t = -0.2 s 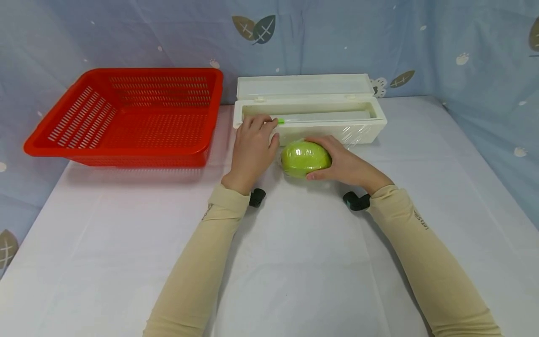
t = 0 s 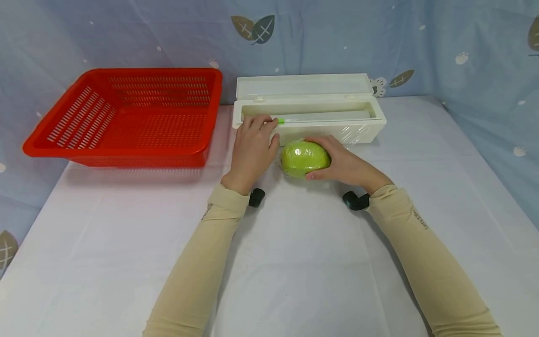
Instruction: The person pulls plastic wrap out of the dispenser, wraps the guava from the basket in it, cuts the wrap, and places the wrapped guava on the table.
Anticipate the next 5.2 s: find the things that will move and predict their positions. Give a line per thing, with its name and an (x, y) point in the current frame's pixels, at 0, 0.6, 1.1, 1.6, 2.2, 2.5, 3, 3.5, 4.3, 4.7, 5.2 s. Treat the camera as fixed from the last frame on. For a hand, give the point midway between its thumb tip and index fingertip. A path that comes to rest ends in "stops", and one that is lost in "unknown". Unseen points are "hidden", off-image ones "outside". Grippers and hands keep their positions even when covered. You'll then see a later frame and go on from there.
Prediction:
small green slide cutter: (280, 121) (284, 122) (283, 121) (289, 122) (291, 122) (293, 122) (295, 122) (298, 120) (301, 120) stops
left hand: (275, 126) (272, 126) (272, 120) (281, 120) (285, 120) (288, 120) (289, 120) (292, 122) (295, 123) stops

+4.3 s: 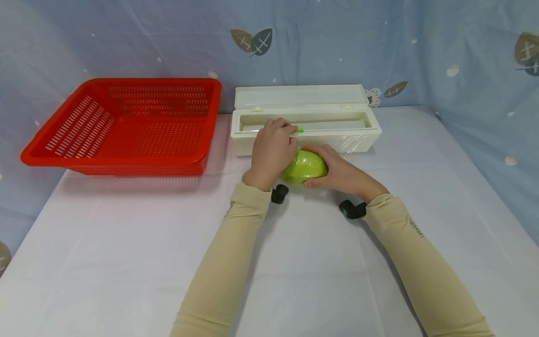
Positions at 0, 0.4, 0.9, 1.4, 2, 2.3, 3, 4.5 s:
small green slide cutter: (299, 129) (301, 130) (302, 130) (305, 129) (305, 129) (306, 129) (306, 129) (311, 128)

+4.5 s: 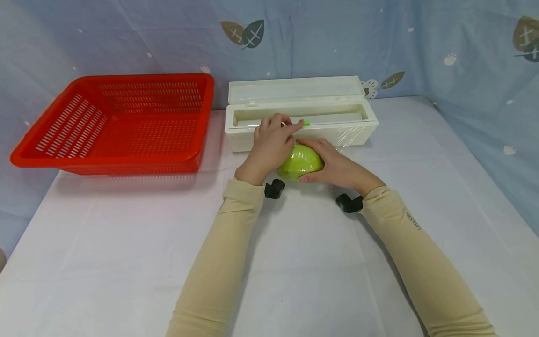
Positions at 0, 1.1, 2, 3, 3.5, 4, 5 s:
left hand: (297, 127) (294, 132) (295, 155) stops
right hand: (296, 158) (296, 160) (304, 148) (298, 133) stops

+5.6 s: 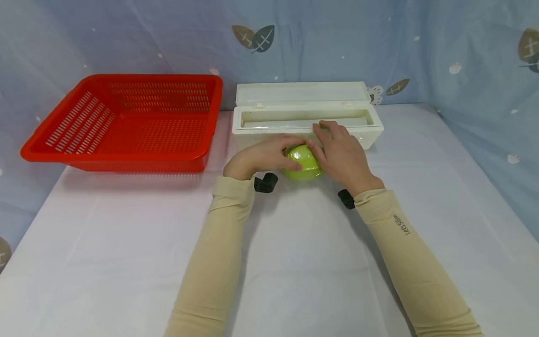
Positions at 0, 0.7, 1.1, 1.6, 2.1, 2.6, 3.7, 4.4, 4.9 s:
small green slide cutter: (323, 126) (326, 126) (330, 125) (336, 125) (339, 125) (340, 125) hidden hidden hidden
right hand: (311, 133) (313, 134) (316, 133) (322, 134) (325, 133) (327, 133) (336, 127) (339, 127) (342, 126)

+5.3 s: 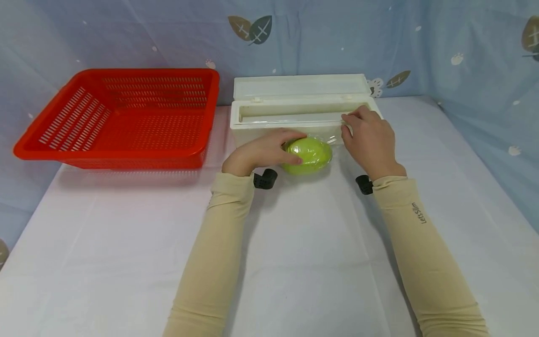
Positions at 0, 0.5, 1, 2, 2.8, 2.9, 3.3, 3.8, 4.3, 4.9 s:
clear plastic wrap: (333, 139) (333, 139) (333, 139) (333, 139) (333, 139) (333, 139) (333, 139) (333, 139) (354, 148) (362, 154)
right hand: (345, 119) (347, 118) (352, 117) (361, 115) (378, 113) (378, 113) (378, 115) (382, 117) (352, 137) (347, 140)

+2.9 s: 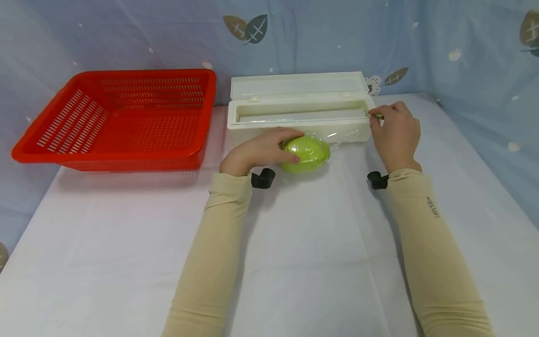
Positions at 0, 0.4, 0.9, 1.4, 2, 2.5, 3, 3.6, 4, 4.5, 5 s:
clear plastic wrap: (339, 137) (339, 137) (339, 137) (343, 143) (348, 148) (351, 156) (360, 151) (354, 142) (337, 154) (310, 161) (322, 166)
left hand: (300, 146) (300, 146) (300, 149) (301, 149) (309, 149) (308, 149) (309, 149) (313, 150) (311, 146) stops
right hand: (375, 111) (375, 113) (379, 114) (350, 135) (345, 138) (350, 138) (346, 124) (334, 126) (316, 147) (313, 165) (319, 167)

